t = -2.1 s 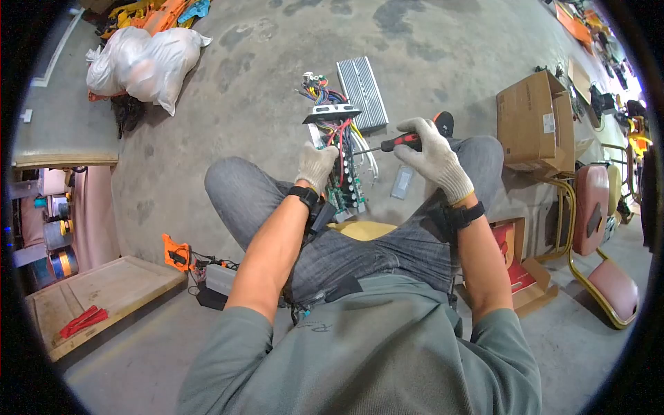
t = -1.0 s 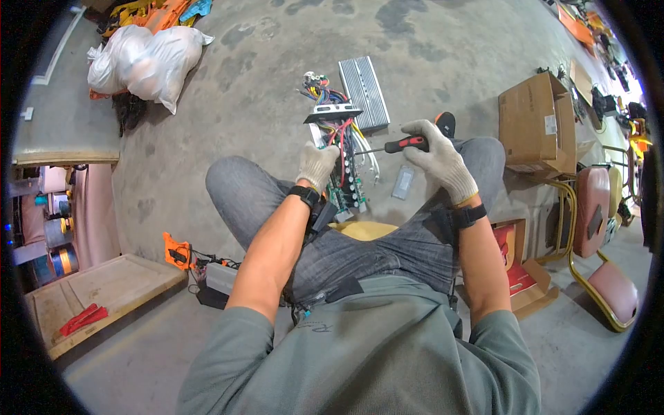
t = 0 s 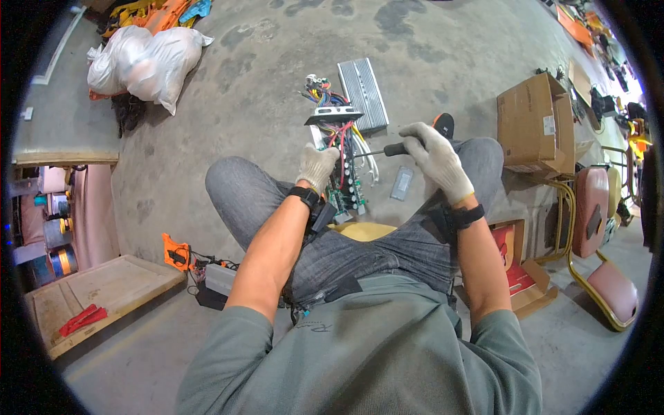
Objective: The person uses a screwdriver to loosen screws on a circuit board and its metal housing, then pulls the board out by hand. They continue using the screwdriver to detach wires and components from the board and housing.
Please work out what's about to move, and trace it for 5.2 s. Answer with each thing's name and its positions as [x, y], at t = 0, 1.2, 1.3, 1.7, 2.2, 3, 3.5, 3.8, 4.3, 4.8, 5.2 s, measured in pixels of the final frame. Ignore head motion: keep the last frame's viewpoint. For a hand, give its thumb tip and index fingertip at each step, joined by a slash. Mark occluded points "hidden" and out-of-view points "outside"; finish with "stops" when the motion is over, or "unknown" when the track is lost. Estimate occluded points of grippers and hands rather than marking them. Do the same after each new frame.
red and black screwdriver: [393, 149] [407, 146] [408, 144] [402, 144] [405, 142] [393, 146] [389, 145] [387, 146] stops
right hand: [407, 148]/[407, 132] [422, 143]/[423, 135] [424, 141]/[426, 134] [416, 142]/[421, 135] [423, 139]/[423, 135] [406, 144]/[412, 135] [400, 140]/[410, 133] [394, 133]/[409, 134] [390, 131]/[406, 133] [385, 147]/[390, 133] [392, 142]/[394, 135]

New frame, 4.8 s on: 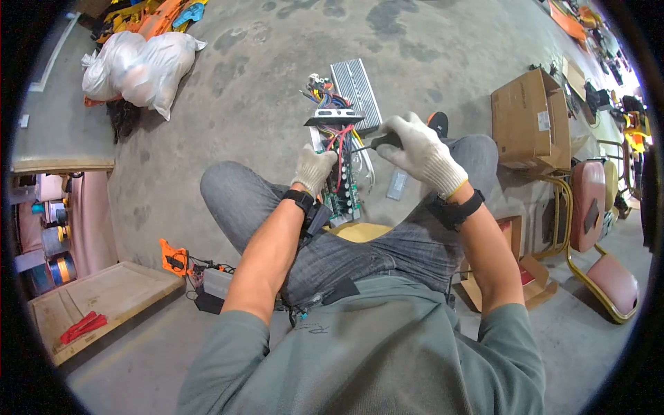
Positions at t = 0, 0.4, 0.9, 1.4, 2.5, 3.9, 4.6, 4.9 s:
right hand: [381, 147]/[385, 133] [387, 143]/[390, 136] [389, 141]/[392, 132] [395, 137]/[395, 128] [398, 136]/[399, 130] stops

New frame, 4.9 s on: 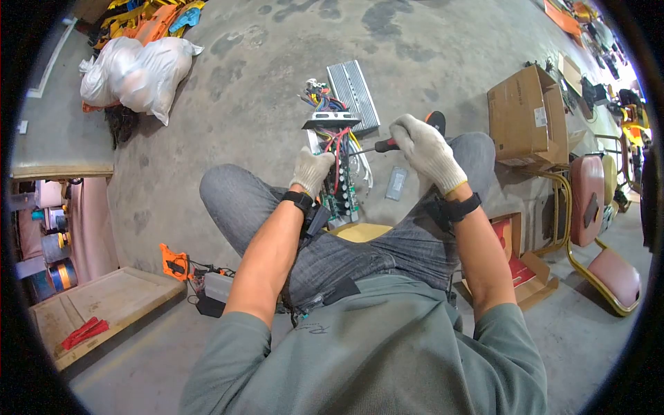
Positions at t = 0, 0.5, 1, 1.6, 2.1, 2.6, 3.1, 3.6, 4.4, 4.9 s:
red and black screwdriver: [384, 145] [384, 143] [383, 143] [391, 141] [389, 142] [396, 139] [408, 141] [395, 145] [392, 140] [386, 137]
left hand: [329, 156]/[328, 154] [331, 155]/[328, 155] [330, 155]/[329, 156] [331, 155]/[329, 156] [332, 154]/[329, 154] [331, 154]/[331, 155] [331, 153]/[338, 149] stops
right hand: [395, 139]/[397, 129] [397, 139]/[397, 128] [396, 138]/[397, 127] [408, 140]/[407, 126] [402, 143]/[404, 130] [412, 136]/[413, 126] [428, 142]/[432, 131] [407, 153]/[409, 137] [405, 144]/[410, 125] [394, 139]/[398, 124]

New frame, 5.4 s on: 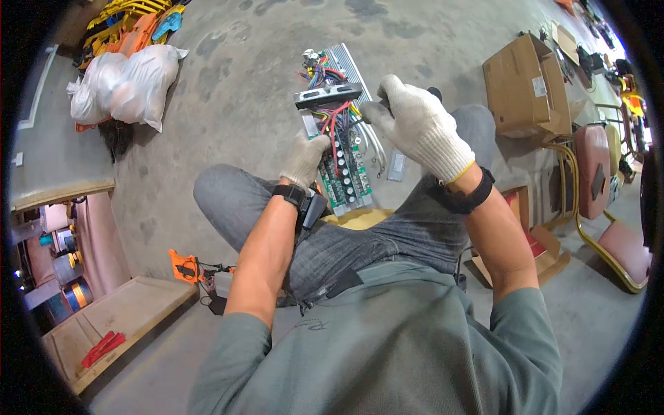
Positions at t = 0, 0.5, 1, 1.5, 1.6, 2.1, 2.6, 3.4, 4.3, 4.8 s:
red and black screwdriver: [367, 116] [363, 119] hidden hidden hidden [388, 121] [387, 139] [375, 112] [364, 110] [362, 109]
right hand: [371, 109]/[385, 97] [364, 120]/[359, 104] [370, 107]/[373, 104] [368, 111]/[366, 99] [365, 115]/[356, 106] [386, 114]/[403, 138] [393, 148]/[409, 148] [384, 96]/[385, 84] [362, 95]/[365, 83] [361, 100]/[362, 88]

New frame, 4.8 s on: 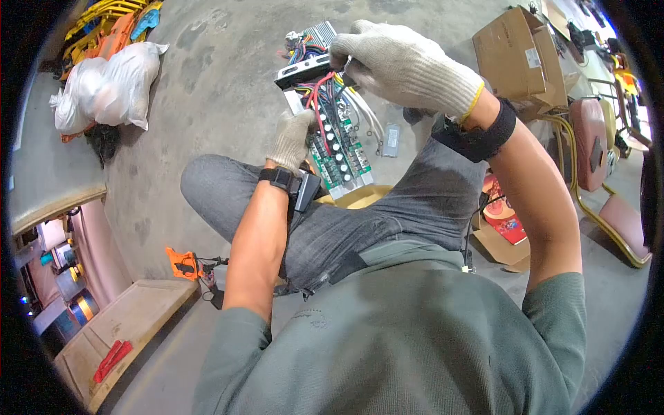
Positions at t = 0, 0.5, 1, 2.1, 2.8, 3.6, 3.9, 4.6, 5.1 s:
red and black screwdriver: [349, 77] [350, 71] [352, 77] [357, 76] [361, 66] [356, 72] stops
right hand: [346, 67]/[346, 55] [343, 71]/[342, 58] [356, 61]/[354, 46] [364, 59]/[359, 48] [356, 68]/[352, 49] [364, 67]/[351, 50] [366, 63]/[356, 47] [369, 66]/[367, 45] [365, 68]/[363, 50]

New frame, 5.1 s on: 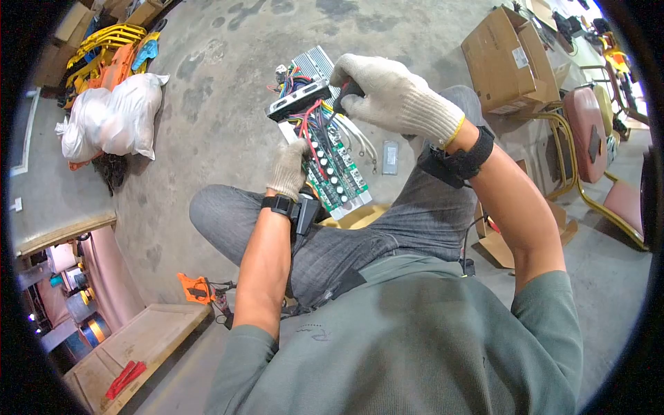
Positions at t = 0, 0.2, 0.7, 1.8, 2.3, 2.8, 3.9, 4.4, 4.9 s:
red and black screwdriver: [342, 102] [340, 102] [345, 111] [362, 120] [365, 119] stops
left hand: [305, 141]/[313, 136] [305, 142]/[313, 135] [307, 143]/[313, 137] [310, 143]/[302, 144] [309, 142]/[310, 143] [309, 144]/[305, 145] [309, 142]/[307, 142] stops
right hand: [346, 95]/[343, 78] [346, 100]/[340, 84] [351, 98]/[355, 85] [378, 112]/[377, 103] [382, 110]/[379, 106] [383, 113]/[380, 112] [386, 105]/[379, 104] [384, 110]/[379, 109] [383, 115]/[381, 115]

